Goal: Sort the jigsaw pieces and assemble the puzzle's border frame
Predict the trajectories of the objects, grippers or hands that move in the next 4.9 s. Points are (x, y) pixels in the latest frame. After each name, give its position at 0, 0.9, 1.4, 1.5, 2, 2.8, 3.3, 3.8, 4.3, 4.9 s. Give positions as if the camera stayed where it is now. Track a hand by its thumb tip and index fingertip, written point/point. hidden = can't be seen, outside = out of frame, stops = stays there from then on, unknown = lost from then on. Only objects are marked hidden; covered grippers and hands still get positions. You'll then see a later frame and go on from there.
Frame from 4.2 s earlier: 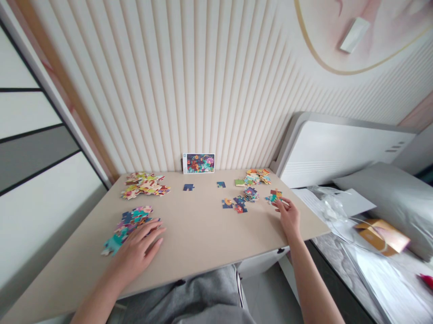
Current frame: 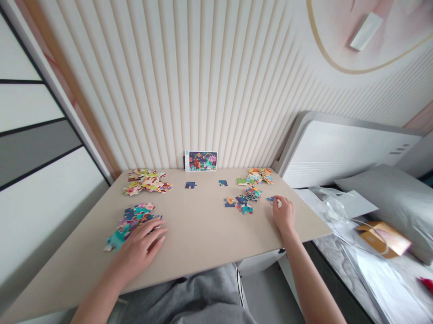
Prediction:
orange and green jigsaw piece: (252, 192) (252, 192) (252, 192) (252, 192) (253, 192) (264, 195) (269, 200) hidden hidden hidden
dark blue patterned jigsaw piece: (272, 199) (253, 208) (246, 211) stops
navy edge piece with red flower: hidden hidden hidden hidden hidden (253, 191) (253, 191) (254, 191) (256, 193) (270, 196)
right hand: (272, 199)/(271, 198) (260, 207)/(258, 200) (255, 208)/(250, 208) (256, 207)/(251, 206) (258, 196)/(258, 190) (264, 197)/(267, 194) (268, 200)/(272, 199) (254, 194)/(254, 191) (257, 197)/(258, 193) (270, 197)/(272, 195)

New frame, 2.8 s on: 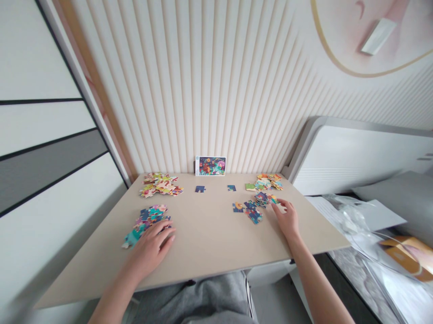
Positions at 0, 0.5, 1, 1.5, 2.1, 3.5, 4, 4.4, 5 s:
navy edge piece with red flower: (262, 197) (262, 197) (263, 197) (265, 198) (279, 203) (262, 200) (261, 200) (261, 201) (247, 204)
left hand: (173, 237)/(176, 231) (173, 237)/(176, 231) (173, 237)/(176, 231) (172, 237)/(176, 232) (172, 238)/(176, 232) (173, 237)/(176, 231) (172, 237)/(176, 231) (172, 237)/(176, 231) (184, 209)/(192, 204)
right hand: (273, 203)/(276, 200) (278, 207)/(282, 206) (264, 200)/(263, 196) (266, 203)/(267, 199) (280, 204)/(282, 202) (266, 207)/(266, 198) (265, 207)/(266, 199) (264, 208)/(265, 201) (250, 211)/(249, 205)

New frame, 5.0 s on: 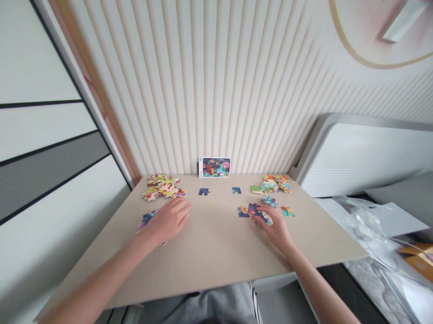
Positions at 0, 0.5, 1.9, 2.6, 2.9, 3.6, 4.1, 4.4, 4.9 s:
navy edge piece with red flower: (254, 210) (203, 199) (203, 203) (205, 204) (204, 204) (205, 202) (203, 199) (205, 207) (204, 206)
left hand: (187, 214)/(195, 209) (197, 202)/(205, 193) (195, 202)/(204, 202) (195, 203)/(205, 202) (195, 202)/(206, 200) (201, 202)/(206, 198) (193, 202)/(206, 197) (192, 204)/(206, 197) (196, 201)/(205, 196)
right hand: (257, 217)/(256, 210) (207, 203)/(203, 200) (206, 207)/(204, 204) (206, 207)/(204, 204) (207, 206)/(204, 204) (208, 206)/(205, 204) (211, 203)/(208, 203) (211, 212)/(211, 212) (222, 231)/(216, 226)

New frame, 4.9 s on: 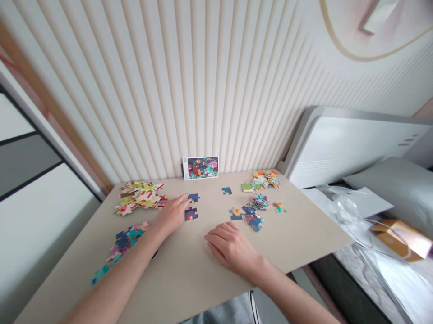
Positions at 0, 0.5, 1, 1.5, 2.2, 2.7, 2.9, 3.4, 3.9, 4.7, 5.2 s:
turquoise jigsaw piece: hidden hidden (257, 223) (257, 223) (258, 225) (234, 252) (217, 255) (135, 236) stops
dark blue patterned jigsaw piece: (255, 222) (257, 227) (266, 226) (275, 223) stops
blue piece with orange flower: (236, 213) (236, 213) (234, 222) (233, 227) stops
left hand: (182, 208)/(193, 201) (211, 218)/(219, 216) (233, 231)/(238, 230) (237, 234)/(236, 222) (238, 233)/(239, 217) (235, 258)/(236, 245) (214, 251)/(221, 245) (129, 236)/(130, 227) (125, 238)/(131, 225) (174, 270)/(186, 254) (175, 269)/(185, 256)
right hand: (213, 242)/(207, 237) (261, 230)/(256, 222) (280, 224)/(278, 218) (272, 223)/(270, 217) (262, 231)/(259, 214) (239, 260)/(232, 241) (239, 261)/(230, 249) (259, 231)/(254, 223) (269, 215)/(267, 209) (260, 209)/(260, 198) (269, 213)/(265, 202)

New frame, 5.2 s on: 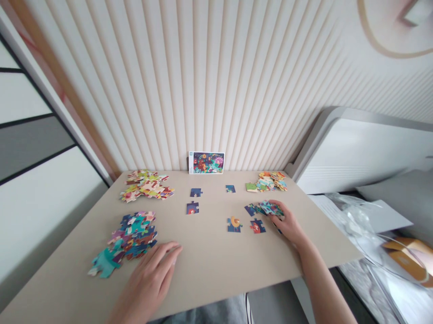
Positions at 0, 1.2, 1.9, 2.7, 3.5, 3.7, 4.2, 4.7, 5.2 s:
teal and purple leaf piece: hidden (283, 209) (282, 207) (205, 250) (201, 255) (200, 257) (197, 255) stops
left hand: (171, 261)/(182, 249) (174, 262)/(182, 249) (174, 262)/(183, 250) (179, 274)/(195, 257) (181, 271)/(192, 254) (182, 279)/(196, 264) (181, 276)/(196, 257) (182, 279)/(198, 264) (183, 277)/(196, 259)
right hand: (272, 216)/(268, 204) (280, 210)/(282, 203) (286, 205)/(288, 199) (222, 242)/(215, 240) (216, 262)/(211, 262) (215, 267)/(207, 267) (214, 274)/(205, 274) (231, 240)/(223, 238) (289, 215)/(291, 205)

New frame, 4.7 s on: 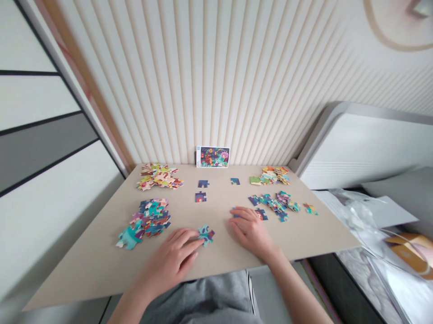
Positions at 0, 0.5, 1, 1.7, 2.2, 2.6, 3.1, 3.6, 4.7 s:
teal and purple leaf piece: (206, 235) (204, 235) (204, 234) (205, 234) (230, 234) (204, 228) (205, 227) (205, 230) (203, 231)
teal and navy leaf piece: hidden hidden (292, 212) (293, 213) (255, 212) (244, 222) (229, 236) stops
left hand: (193, 253)/(207, 242) (194, 253)/(205, 239) (194, 253)/(204, 239) (194, 253)/(204, 239) (219, 252)/(224, 234) (192, 232)/(196, 221) (199, 237)/(205, 225) (200, 237)/(206, 223) (201, 237)/(202, 220)
right hand: (236, 223)/(229, 222) (291, 206)/(293, 197) (306, 213)/(307, 206) (295, 218)/(296, 208) (256, 219)/(254, 203) (213, 228)/(202, 219) (233, 245)/(227, 235) (234, 242)/(230, 233) (234, 242)/(230, 233)

